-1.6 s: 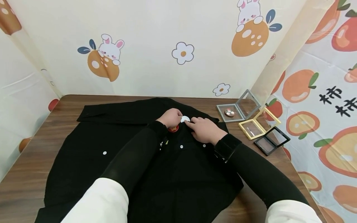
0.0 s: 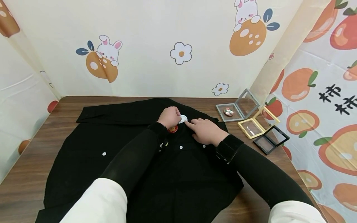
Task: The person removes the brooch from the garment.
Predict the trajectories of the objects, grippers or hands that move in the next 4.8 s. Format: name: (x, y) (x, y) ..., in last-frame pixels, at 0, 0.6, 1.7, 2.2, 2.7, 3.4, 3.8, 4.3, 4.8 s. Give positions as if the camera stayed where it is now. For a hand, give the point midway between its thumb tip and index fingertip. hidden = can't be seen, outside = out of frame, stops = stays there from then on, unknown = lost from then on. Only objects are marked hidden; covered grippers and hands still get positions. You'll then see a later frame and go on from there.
purple and yellow round brooch: (182, 119) (180, 119) (175, 117) (170, 115) (161, 117) (164, 124) (165, 124) (165, 127) (167, 128)
left hand: (179, 118) (177, 117) (171, 115) (162, 116) (154, 121) (158, 127) (158, 127) (158, 128) (160, 131)
right hand: (188, 129) (188, 129) (187, 129) (180, 122) (168, 123) (169, 127) (169, 128) (168, 130) (167, 131)

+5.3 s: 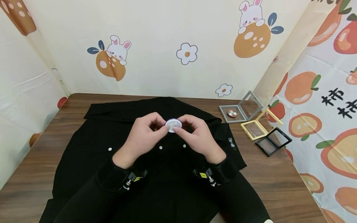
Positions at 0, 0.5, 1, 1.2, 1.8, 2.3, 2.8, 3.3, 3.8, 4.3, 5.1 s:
purple and yellow round brooch: (173, 125) (175, 125) (175, 125) (175, 125) (174, 127) (176, 129) (179, 133) (179, 134) (181, 133) (202, 130) (244, 114)
left hand: (167, 128) (168, 128) (169, 129) (168, 128) (168, 127) (171, 130) (173, 133) (174, 135) (164, 130) (163, 136) unknown
right hand: (174, 127) (175, 126) (175, 125) (175, 125) (173, 128) (175, 127) (176, 132) (176, 133) (180, 134) (200, 131) (243, 113)

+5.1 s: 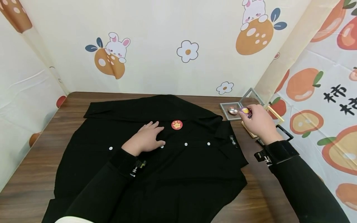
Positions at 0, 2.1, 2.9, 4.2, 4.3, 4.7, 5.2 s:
purple and yellow round brooch: (246, 111) hidden hidden (254, 126) stops
right hand: (244, 111) (255, 128) (244, 120) (178, 123) stops

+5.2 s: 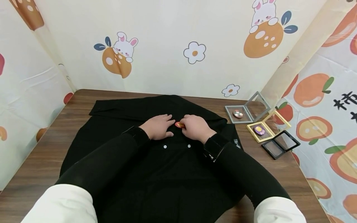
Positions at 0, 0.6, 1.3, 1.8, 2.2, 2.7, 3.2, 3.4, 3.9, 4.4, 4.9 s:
right hand: (181, 127) (183, 123) (184, 119) (183, 117) (181, 120) (180, 121) (181, 123) (181, 125) stops

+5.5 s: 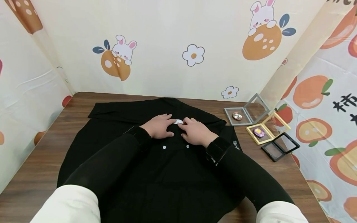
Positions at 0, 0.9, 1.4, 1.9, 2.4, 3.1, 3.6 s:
red and gold round brooch: (178, 122) (178, 122) (179, 122) (179, 121) (178, 121) (174, 122) (170, 120)
left hand: (175, 127) (175, 117) (176, 117) (177, 120) (176, 120) (172, 120) (168, 117)

